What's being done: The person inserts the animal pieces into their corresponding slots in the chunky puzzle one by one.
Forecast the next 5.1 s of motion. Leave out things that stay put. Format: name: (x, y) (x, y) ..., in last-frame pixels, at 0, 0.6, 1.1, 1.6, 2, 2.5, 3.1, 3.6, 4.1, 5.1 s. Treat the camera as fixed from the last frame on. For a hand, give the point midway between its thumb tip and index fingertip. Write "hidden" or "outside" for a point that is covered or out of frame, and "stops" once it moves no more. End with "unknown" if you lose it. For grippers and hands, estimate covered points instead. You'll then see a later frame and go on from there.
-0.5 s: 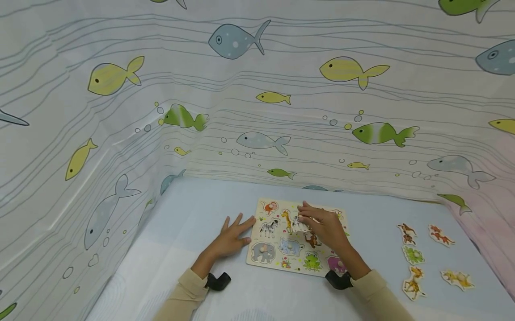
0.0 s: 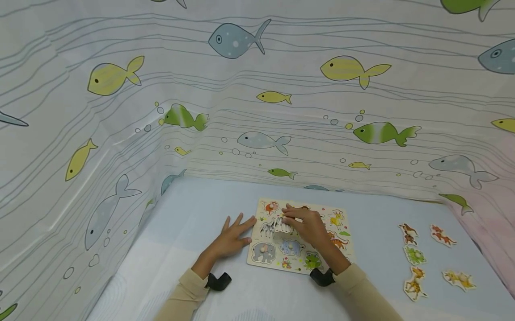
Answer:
zebra puzzle piece: (281, 226) (270, 229) stops
right hand: (278, 218) (267, 221) (264, 222) (264, 223) (263, 224) (263, 225) (263, 225) (269, 218) (322, 213) (431, 227)

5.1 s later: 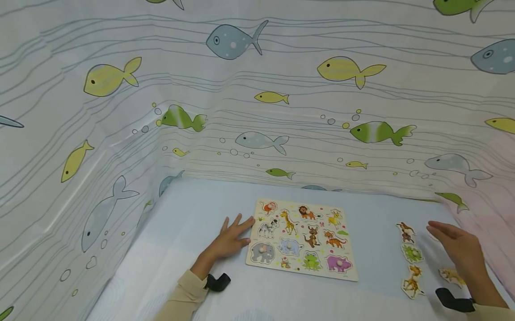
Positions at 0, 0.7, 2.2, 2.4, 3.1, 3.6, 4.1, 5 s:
orange tiger puzzle piece: (439, 233) (439, 233) (438, 232) (439, 233) (422, 220) (400, 219) (381, 224) (345, 230)
right hand: (428, 225) (447, 226) (439, 231) (439, 230) (421, 218) (400, 218) (381, 224) (342, 230)

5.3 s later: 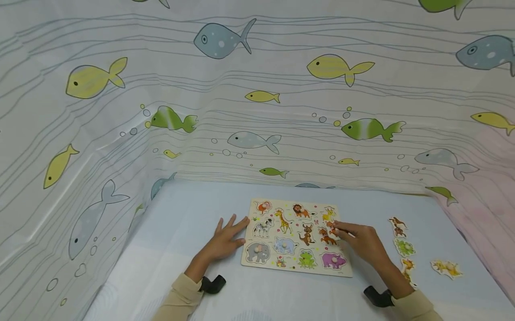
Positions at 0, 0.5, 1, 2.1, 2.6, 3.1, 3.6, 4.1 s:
right hand: (332, 229) (327, 232) (326, 234) (324, 236) (323, 236) (324, 235) (348, 228) (391, 234)

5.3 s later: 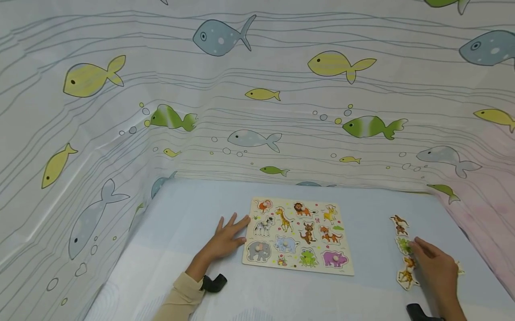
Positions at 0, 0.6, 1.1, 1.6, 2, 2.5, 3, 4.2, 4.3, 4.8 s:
green frog puzzle piece: (406, 246) (406, 245) (405, 245) (405, 242) (395, 240) (363, 242) (334, 243) (307, 256) stops
right hand: (412, 241) (408, 245) (408, 245) (408, 241) (395, 237) (361, 240) (332, 243) (303, 253) stops

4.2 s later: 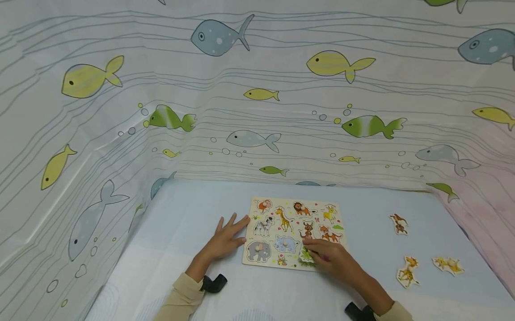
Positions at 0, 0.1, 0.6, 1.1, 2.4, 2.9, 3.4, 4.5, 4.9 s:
right hand: (303, 253) (302, 253) (301, 256) (301, 257) (301, 256) (309, 245) (352, 236) (454, 255) (450, 259)

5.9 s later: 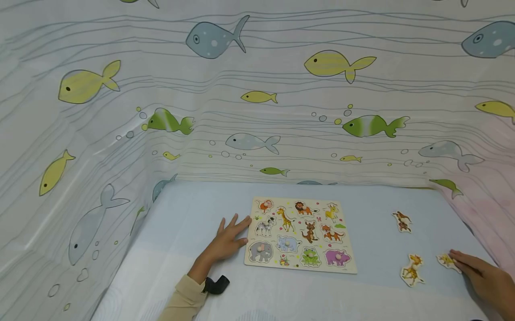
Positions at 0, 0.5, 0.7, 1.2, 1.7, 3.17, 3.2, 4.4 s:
yellow deer puzzle piece: (449, 262) (449, 258) (446, 250) (416, 245) (380, 231) (333, 213) stops
right hand: (457, 258) (456, 255) (448, 250) (413, 243) (378, 232) (329, 208) (329, 209) (325, 211)

